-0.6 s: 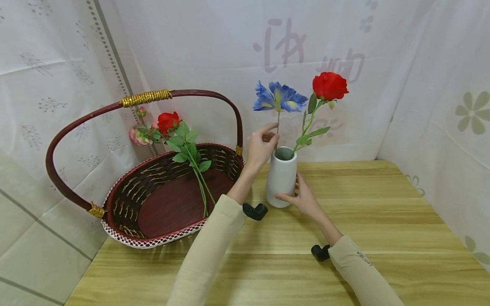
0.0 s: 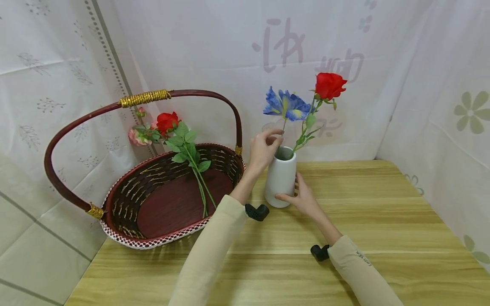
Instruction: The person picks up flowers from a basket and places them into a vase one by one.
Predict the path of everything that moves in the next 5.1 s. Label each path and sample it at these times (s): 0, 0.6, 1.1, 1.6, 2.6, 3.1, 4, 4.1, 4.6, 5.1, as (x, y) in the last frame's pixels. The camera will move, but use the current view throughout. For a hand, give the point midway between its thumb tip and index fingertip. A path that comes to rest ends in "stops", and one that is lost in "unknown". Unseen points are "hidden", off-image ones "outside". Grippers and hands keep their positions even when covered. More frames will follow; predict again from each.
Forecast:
blue iris flower: (286, 110) (293, 124) (293, 125) (288, 132) stops
left hand: (277, 134) (281, 143) (282, 145) (278, 146) (259, 146) (236, 144) (213, 138) (212, 137) (198, 135) (183, 139)

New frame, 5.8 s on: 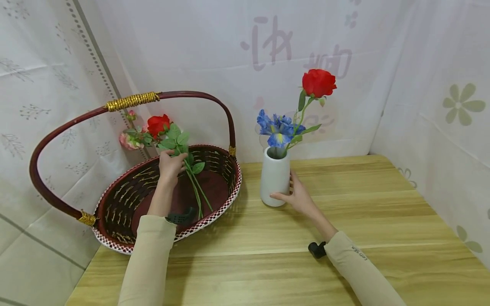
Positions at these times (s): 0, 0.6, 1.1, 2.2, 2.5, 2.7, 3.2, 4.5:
red rose with stem: (174, 146) (173, 145) (171, 144) (162, 139) (164, 138) (165, 138) (171, 139) (168, 151)
left hand: (171, 151) (173, 154) (170, 151) (155, 136) (156, 134) (159, 133) (165, 136) (173, 150)

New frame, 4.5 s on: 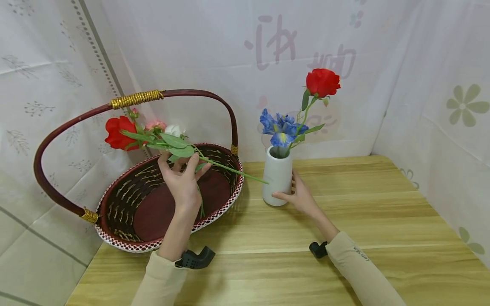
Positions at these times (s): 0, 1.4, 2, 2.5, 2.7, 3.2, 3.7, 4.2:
red rose with stem: (175, 149) (169, 123) (173, 109) (176, 101) (181, 99) (188, 93) (204, 86) (221, 87)
left hand: (177, 148) (182, 132) (183, 117) (188, 110) (190, 109) (197, 102) (211, 100) (227, 104)

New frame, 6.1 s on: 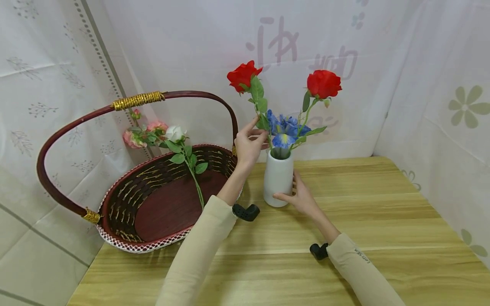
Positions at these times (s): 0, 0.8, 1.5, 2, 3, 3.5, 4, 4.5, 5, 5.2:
red rose with stem: (259, 102) (270, 104) (276, 109) stops
left hand: (256, 122) (265, 127) (268, 135) (269, 137) (269, 139) (264, 141) (251, 142) (234, 142) (217, 139) (208, 139)

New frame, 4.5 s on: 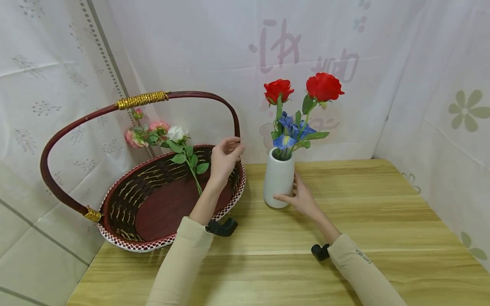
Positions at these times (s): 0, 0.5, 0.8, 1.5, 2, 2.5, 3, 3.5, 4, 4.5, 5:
pink flower sprig: (158, 139) (158, 139) (158, 139) (158, 139) (158, 139) (158, 139) (158, 139) (158, 139) (159, 139) (160, 138) (162, 130)
white rose with stem: (188, 157) (188, 157) (188, 157) (188, 157) (188, 157) (188, 157) (188, 157) (188, 157) (188, 155) (186, 153) (186, 147)
left hand: (236, 142) (219, 140) (210, 140) (183, 136) (173, 145) (174, 155) (178, 160) (180, 162) (182, 161) (177, 156) (180, 151)

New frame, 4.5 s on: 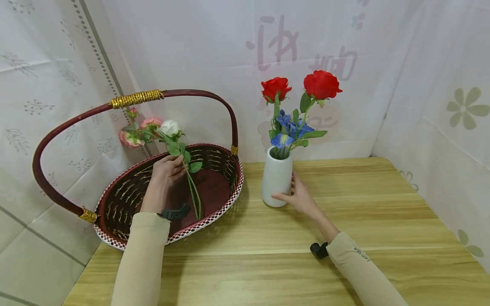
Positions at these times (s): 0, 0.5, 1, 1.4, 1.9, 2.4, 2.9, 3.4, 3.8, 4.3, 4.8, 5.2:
pink flower sprig: (156, 138) (157, 129) (163, 122) (166, 122) (149, 123) (152, 120) (160, 123) (164, 124) (170, 130) (174, 140) (180, 148) (187, 156)
left hand: (174, 155) (176, 150) (176, 151) (172, 150) (167, 142) (170, 134) (175, 134) (178, 136) (185, 141) (192, 151) (201, 164) (213, 177)

